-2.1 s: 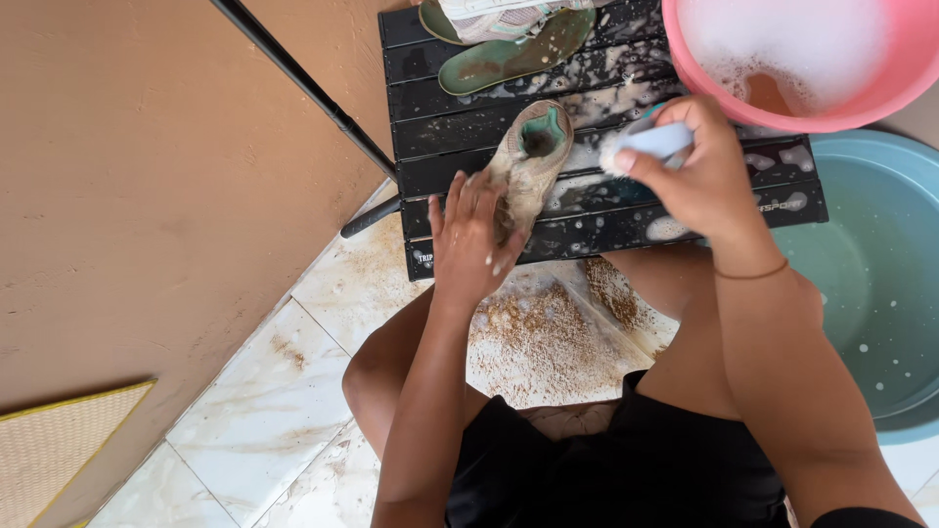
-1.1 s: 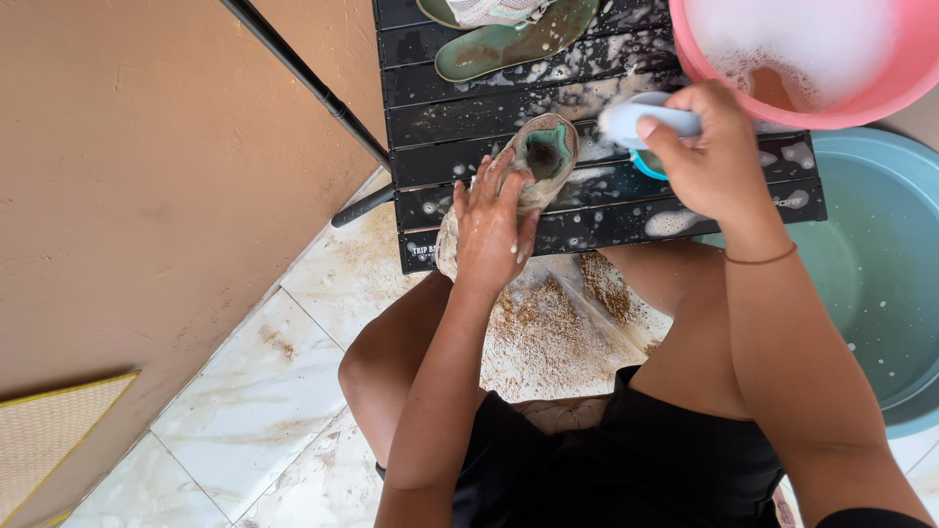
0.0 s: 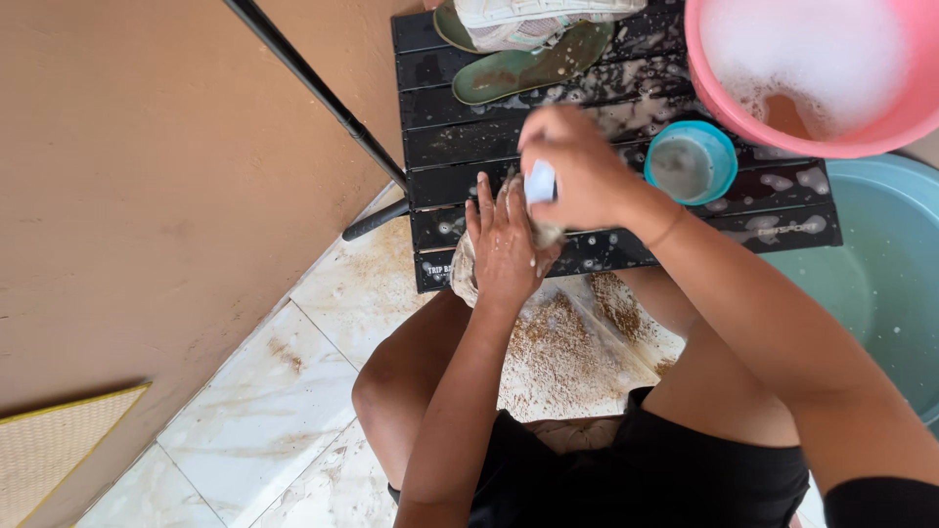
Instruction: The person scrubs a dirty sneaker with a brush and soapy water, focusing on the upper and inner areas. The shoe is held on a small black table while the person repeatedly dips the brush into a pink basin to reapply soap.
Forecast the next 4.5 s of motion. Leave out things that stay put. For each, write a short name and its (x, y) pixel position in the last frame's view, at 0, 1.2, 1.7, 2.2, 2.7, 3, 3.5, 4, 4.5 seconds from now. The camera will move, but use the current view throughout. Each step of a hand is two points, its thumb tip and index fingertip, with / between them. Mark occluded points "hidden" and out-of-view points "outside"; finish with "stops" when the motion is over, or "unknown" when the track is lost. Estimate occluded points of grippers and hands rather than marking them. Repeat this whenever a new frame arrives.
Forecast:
dirty beige sneaker with teal lining: (514, 229) (516, 226) (517, 229) (530, 217) (531, 223) (530, 229) (526, 236) (538, 233) (538, 231)
pale blue scrub brush: (543, 180) (558, 144) (565, 139) (631, 123) (616, 158) (598, 166) (595, 170) (710, 89) (789, 54)
left hand: (563, 243)/(516, 184) (573, 233)/(509, 178) (576, 237)/(513, 176) (535, 188)/(525, 181) (538, 149)/(558, 136) (549, 144)/(562, 135) (523, 185)/(517, 170) (563, 197)/(515, 201) (509, 199)/(516, 185)
right hand: (534, 203)/(532, 177) (547, 167)/(551, 135) (548, 158)/(560, 126) (607, 127)/(636, 103) (590, 170)/(617, 150) (575, 177)/(599, 173) (583, 184)/(603, 177) (708, 81)/(740, 71) (762, 44)/(797, 50)

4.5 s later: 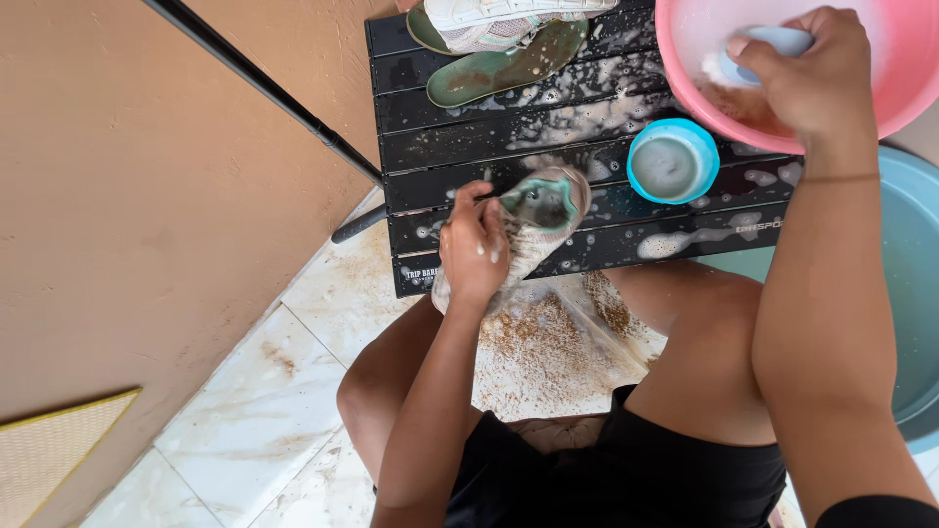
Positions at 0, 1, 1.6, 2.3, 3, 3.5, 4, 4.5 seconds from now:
dirty beige sneaker with teal lining: (514, 236) (506, 243) (509, 246) (507, 249) (509, 243) (523, 236) (521, 236) (538, 247)
pale blue scrub brush: (760, 53) (540, 178) (522, 201) (520, 198) (519, 183) (582, 127) (563, 148) (544, 161)
left hand: (483, 205)/(490, 190) (502, 200)/(504, 185) (507, 230)/(493, 182) (494, 225)/(482, 192) (488, 216)/(480, 212) (495, 231)/(487, 208) (475, 179)/(470, 154) (474, 187)/(471, 187)
right hand: (733, 43)/(769, 48) (522, 197)/(547, 171) (505, 226)/(530, 199) (503, 227)/(525, 198) (506, 209)/(525, 192) (558, 135)/(594, 128) (542, 158)/(572, 141) (520, 176)/(553, 161)

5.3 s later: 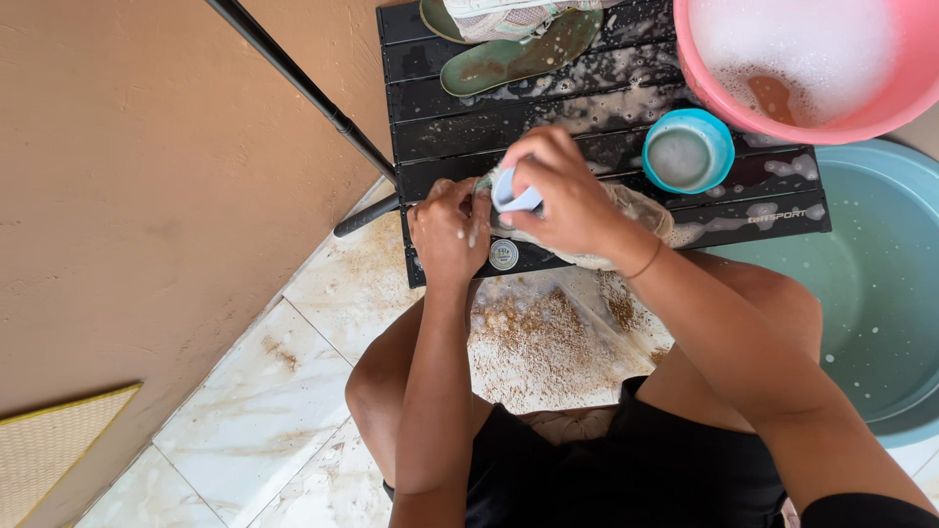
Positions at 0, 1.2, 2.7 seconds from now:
pale blue scrub brush: (516, 189) (523, 173) (532, 162)
right hand: (500, 210)/(521, 197) (510, 188)/(527, 180) (518, 179)/(533, 169)

